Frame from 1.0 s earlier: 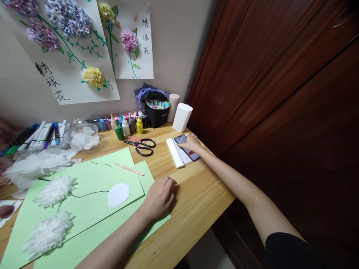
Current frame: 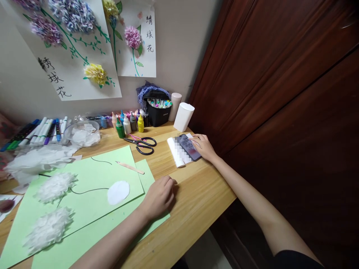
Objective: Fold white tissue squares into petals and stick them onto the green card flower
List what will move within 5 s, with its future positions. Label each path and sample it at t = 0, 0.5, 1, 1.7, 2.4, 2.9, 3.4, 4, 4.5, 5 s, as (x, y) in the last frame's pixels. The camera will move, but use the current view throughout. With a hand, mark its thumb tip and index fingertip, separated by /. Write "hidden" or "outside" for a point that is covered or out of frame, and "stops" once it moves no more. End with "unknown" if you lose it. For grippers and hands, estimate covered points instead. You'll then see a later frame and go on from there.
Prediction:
pink tweezers: (131, 167) (131, 167) (131, 167) (131, 167) (131, 167) (131, 167) (126, 173) (125, 172) (127, 169) (130, 165)
right hand: (193, 142)/(189, 139) (192, 144)/(187, 142) (195, 143)/(190, 141) (200, 145)/(191, 144) (192, 141)/(185, 131) (129, 162)/(124, 155) (125, 174)/(130, 174) (126, 173)/(129, 174) (130, 170)/(131, 173) (135, 167)/(135, 170)

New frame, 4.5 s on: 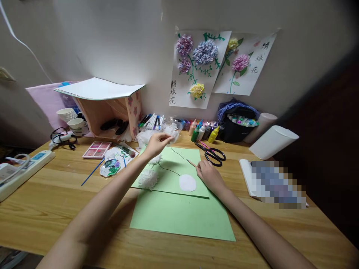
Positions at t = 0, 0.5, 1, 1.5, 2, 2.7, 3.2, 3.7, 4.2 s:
pink tweezers: (194, 165) (197, 164) (198, 163) (205, 160) (207, 159) (210, 163) (212, 170) (214, 170) (206, 174)
small bunch of white tissue squares: hidden hidden (158, 137) (182, 151) stops
white tissue square: hidden hidden hidden hidden (179, 153) (189, 180) (187, 180) (189, 176) (189, 177)
left hand: (173, 138)/(174, 140) (160, 140)/(158, 132) (155, 132)/(154, 133) (174, 150)/(177, 146) (181, 145)/(181, 146) (190, 165)/(192, 165) (182, 179)/(182, 176) (185, 173)/(187, 175) (186, 173)/(187, 176)
right hand: (198, 167)/(198, 170) (202, 167)/(202, 170) (203, 166)/(203, 169) (206, 163)/(207, 164) (207, 161)/(206, 160) (212, 164)/(206, 155) (204, 166)/(203, 171) (220, 162)/(207, 168) (203, 167)/(198, 175)

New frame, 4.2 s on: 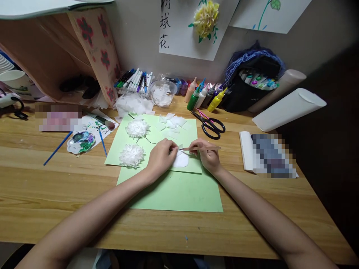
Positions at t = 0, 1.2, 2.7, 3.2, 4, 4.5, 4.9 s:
pink tweezers: (200, 149) (205, 149) (191, 137) (197, 143) (195, 140) (194, 143) (195, 145)
right hand: (198, 142)/(191, 150) (208, 140)/(196, 149) (183, 131)/(183, 145) (192, 134)/(188, 147) (191, 131)/(186, 144) (189, 134)/(186, 148) (190, 137)/(186, 149)

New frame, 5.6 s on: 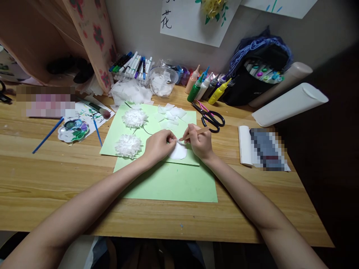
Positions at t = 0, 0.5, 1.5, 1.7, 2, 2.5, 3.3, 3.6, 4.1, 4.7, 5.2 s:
pink tweezers: (195, 134) (203, 128) (223, 135) (223, 136) (233, 139) (257, 125) (219, 121) (211, 121) (211, 120) (199, 149) (196, 148)
white tissue square: hidden hidden hidden hidden hidden hidden hidden hidden (159, 110) (175, 155) (178, 154)
left hand: (174, 141)/(175, 143) (175, 138)/(175, 137) (181, 138)/(178, 144) (186, 138)/(181, 145) (181, 132)/(175, 142) (196, 130)/(191, 141) (153, 67)/(153, 70) (162, 104)/(161, 101) (157, 103)/(158, 101) (170, 152)/(171, 149) (172, 153)/(174, 154)
right hand: (192, 124)/(185, 138) (210, 113)/(197, 129) (243, 122)/(212, 135) (247, 123)/(216, 136) (266, 128)/(224, 138) (314, 112)/(259, 124) (223, 108)/(206, 117) (210, 112)/(200, 116) (211, 112)/(201, 118) (195, 144)/(185, 151) (191, 145)/(184, 149)

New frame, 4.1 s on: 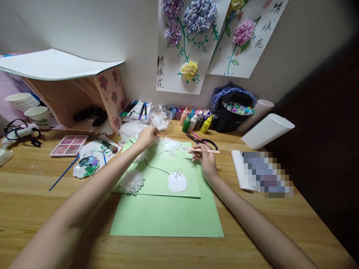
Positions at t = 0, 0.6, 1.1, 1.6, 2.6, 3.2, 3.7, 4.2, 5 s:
pink tweezers: (203, 150) (196, 177) (193, 176) (198, 171) (193, 166) (196, 166) (195, 168) (196, 168) (195, 172)
white tissue square: (160, 142) (175, 185) (178, 184) (177, 175) stops
left hand: (158, 137)/(159, 135) (171, 182)/(172, 178) (173, 183)/(175, 183) (162, 174)/(163, 175) (168, 170)/(173, 173) (168, 170)/(172, 172) (169, 170)/(172, 172) (169, 170)/(172, 173) (169, 171)/(175, 173)
right hand: (202, 144)/(195, 148) (191, 173)/(184, 180) (189, 174)/(183, 178) (197, 166)/(188, 172) (195, 159)/(188, 168) (193, 161)/(187, 169) (191, 163)/(186, 171) (191, 163)/(187, 172) (190, 167)/(185, 175)

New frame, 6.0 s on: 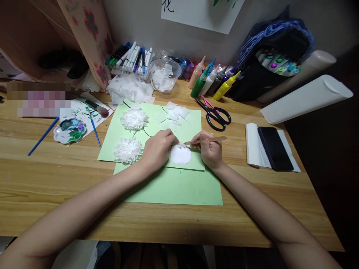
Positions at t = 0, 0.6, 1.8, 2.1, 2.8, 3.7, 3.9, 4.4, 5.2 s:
pink tweezers: (205, 140) (210, 139) (200, 156) (202, 154) (198, 154) (199, 150) (200, 149) (200, 151) (203, 149)
white tissue square: hidden (162, 152) (178, 151) (179, 151) (178, 150) stops
left hand: (171, 141)/(177, 144) (159, 147)/(162, 143) (174, 147)/(173, 148) (176, 143)/(175, 144) (176, 143)/(175, 143) (178, 143)/(175, 144) stops
right hand: (201, 134)/(192, 144) (211, 131)/(198, 142) (192, 152)/(187, 153) (195, 151)/(189, 152) (191, 152)/(185, 154) (193, 144)/(187, 150) (193, 143)/(188, 151) (195, 145)/(188, 152) (197, 142)/(190, 150)

